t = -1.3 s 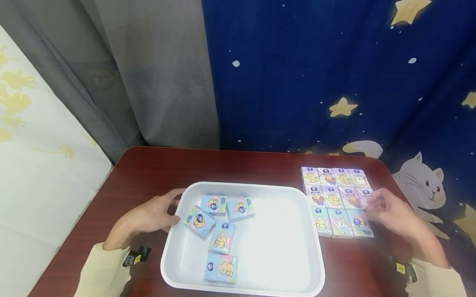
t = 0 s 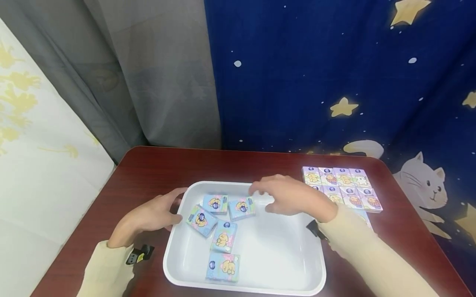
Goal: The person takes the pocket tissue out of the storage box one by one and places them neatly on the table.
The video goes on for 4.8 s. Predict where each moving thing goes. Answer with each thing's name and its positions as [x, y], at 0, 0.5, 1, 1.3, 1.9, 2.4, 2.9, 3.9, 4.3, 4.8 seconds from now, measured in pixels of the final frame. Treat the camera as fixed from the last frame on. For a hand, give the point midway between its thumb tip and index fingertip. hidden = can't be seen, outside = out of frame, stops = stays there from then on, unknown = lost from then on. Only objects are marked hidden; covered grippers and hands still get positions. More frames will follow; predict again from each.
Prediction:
blue pocket tissue pack with round logo: [242, 209] [240, 209] [242, 214] [245, 215] [249, 220] [253, 223] [259, 218] [284, 210] [299, 212] [312, 211]
right hand: [255, 205] [237, 211] [237, 216] [240, 216] [243, 218] [248, 218] [256, 214] [280, 201] [296, 202] [310, 204]

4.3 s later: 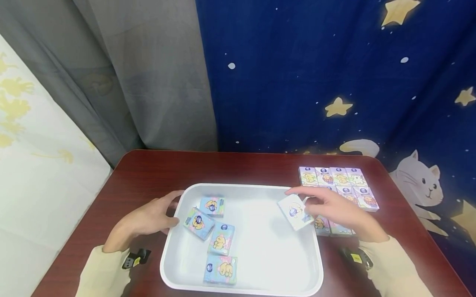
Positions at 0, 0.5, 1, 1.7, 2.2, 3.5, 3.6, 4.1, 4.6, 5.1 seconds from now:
blue pocket tissue pack with round logo: [295, 212] [310, 211] [322, 208] [347, 208] [368, 209] [379, 222] [380, 223] [377, 222] stops
right hand: [292, 203] [307, 204] [320, 202] [345, 204] [368, 205] [379, 221] [382, 221] [382, 220] [384, 218] [369, 198]

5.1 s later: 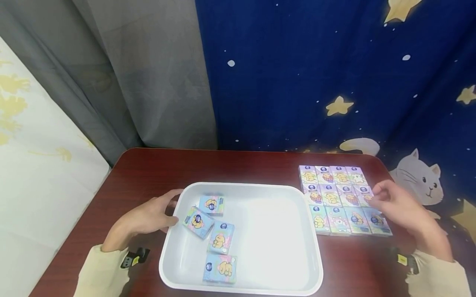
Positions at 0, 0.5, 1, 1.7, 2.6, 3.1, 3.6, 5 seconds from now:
blue pocket tissue pack with yellow cartoon: [221, 238] [221, 238] [221, 238] [221, 238] [219, 241] [215, 243] [222, 238] [289, 228]
right hand: [369, 197] [311, 204] [261, 218] [220, 234] [214, 230] [214, 237] [219, 230] [286, 217]

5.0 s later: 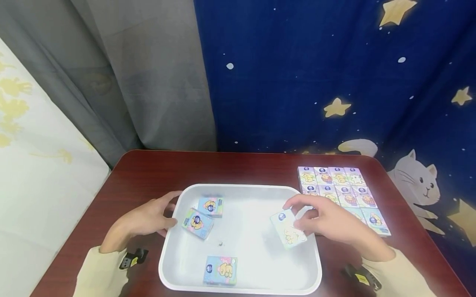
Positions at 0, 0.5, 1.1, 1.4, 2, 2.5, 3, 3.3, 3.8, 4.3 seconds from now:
blue pocket tissue pack with yellow cartoon: [289, 229] [321, 235] [330, 247] [328, 251] [326, 250] [325, 250] [325, 248] [324, 248] [321, 244] [321, 244]
right hand: [285, 218] [318, 223] [331, 240] [327, 244] [327, 243] [328, 247] [329, 246] [328, 246] [324, 230] [290, 207]

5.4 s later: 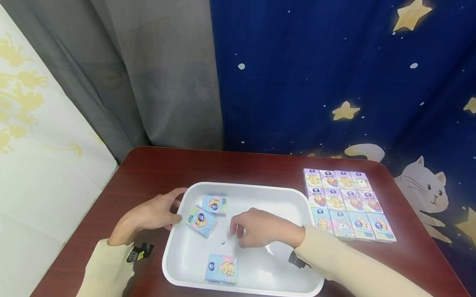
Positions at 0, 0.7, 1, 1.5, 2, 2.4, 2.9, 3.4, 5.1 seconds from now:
blue and pink cartoon tissue pack: [222, 269] [222, 269] [223, 270] [225, 271] [233, 260] [248, 250] [268, 243] [294, 240] [355, 255]
right hand: [234, 241] [216, 259] [215, 266] [217, 266] [227, 256] [244, 244] [264, 235] [289, 231] [357, 253]

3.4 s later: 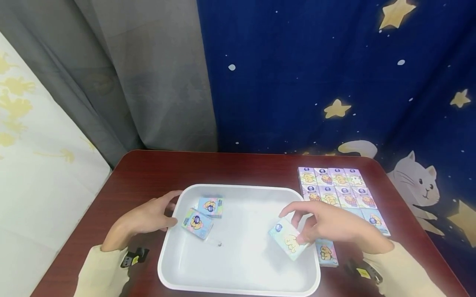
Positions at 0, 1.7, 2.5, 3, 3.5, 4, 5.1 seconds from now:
blue and pink cartoon tissue pack: [289, 238] [350, 251] [348, 252] [346, 250] stops
right hand: [284, 229] [353, 250] [350, 251] [349, 250] [348, 248] [335, 228] [260, 197]

